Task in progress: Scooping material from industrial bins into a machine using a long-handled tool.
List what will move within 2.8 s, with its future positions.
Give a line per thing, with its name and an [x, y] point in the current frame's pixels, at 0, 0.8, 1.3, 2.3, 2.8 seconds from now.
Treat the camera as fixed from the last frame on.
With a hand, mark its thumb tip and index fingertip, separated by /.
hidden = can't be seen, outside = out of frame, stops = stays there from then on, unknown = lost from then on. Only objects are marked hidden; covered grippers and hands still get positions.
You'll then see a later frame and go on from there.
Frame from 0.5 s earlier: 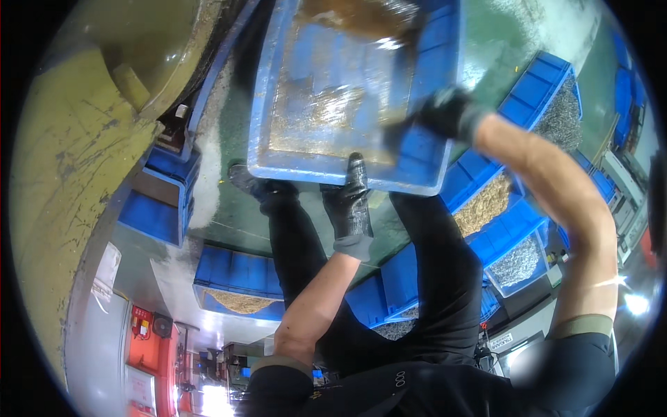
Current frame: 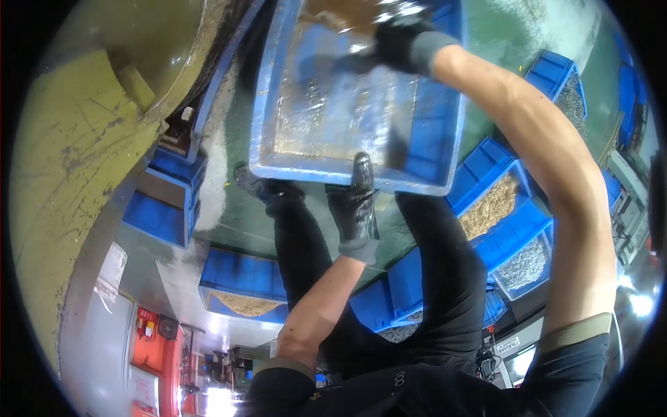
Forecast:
blue plastic bin with oily brown residue: [357, 89] [342, 91] [354, 77] [329, 162] [429, 191]
wooden-handled metal scraper: [367, 59] [383, 76] [432, 82] [398, 68] hidden
left hand: [352, 191]/[342, 163] [349, 193]/[330, 168] [337, 160]/[334, 157] [271, 253]/[272, 252] [299, 274]/[282, 255]
right hand: [357, 70]/[386, 63] [410, 84]/[401, 76] [461, 116]/[467, 114] [408, 86]/[403, 81] [544, 114]/[525, 94]

